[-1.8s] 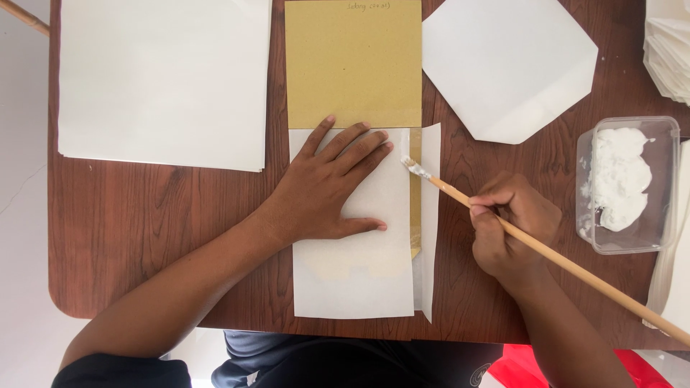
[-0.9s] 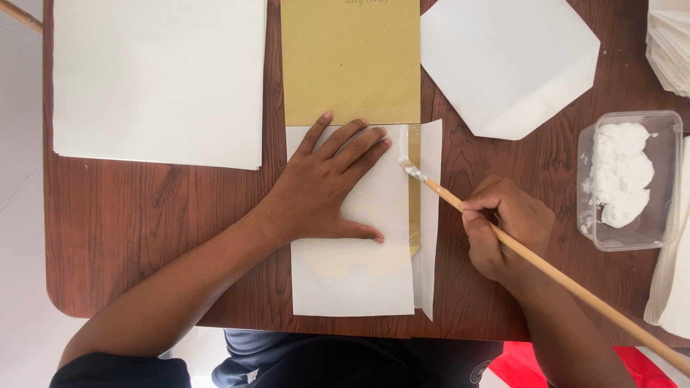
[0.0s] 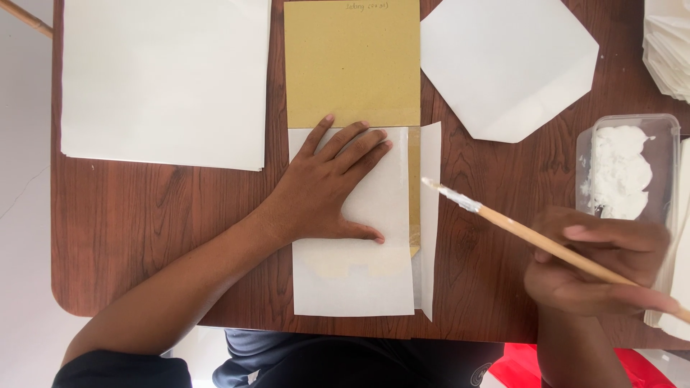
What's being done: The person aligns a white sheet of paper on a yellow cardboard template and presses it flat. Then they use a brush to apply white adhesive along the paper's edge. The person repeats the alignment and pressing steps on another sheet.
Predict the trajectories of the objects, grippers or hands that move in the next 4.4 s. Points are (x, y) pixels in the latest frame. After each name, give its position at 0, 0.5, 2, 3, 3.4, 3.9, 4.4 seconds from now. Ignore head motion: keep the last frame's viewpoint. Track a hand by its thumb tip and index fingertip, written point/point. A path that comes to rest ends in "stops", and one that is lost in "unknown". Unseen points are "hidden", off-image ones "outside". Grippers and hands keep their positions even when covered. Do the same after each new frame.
long wooden glue brush: (577, 260) (545, 270) (526, 269) (524, 293) (535, 297) (534, 295) (517, 290)
right hand: (648, 303)/(571, 228) (480, 218)/(482, 214) (481, 223)/(459, 197) (447, 219)/(454, 225) (451, 227)/(458, 240) (448, 227)/(456, 236) (441, 217)/(449, 221)

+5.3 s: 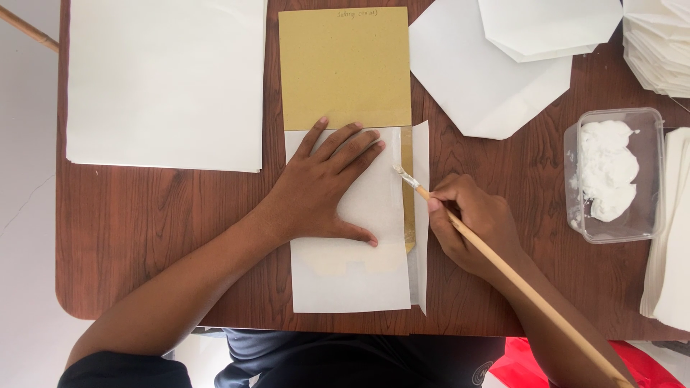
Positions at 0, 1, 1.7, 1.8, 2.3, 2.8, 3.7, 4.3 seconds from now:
long wooden glue brush: (503, 269) outside outside outside (521, 302) (470, 317) (470, 331) (497, 326)
right hand: (434, 202)/(441, 204) outside outside outside (447, 238)/(458, 237) (426, 259)/(434, 260) (421, 261)/(428, 266) (422, 248)/(428, 250)

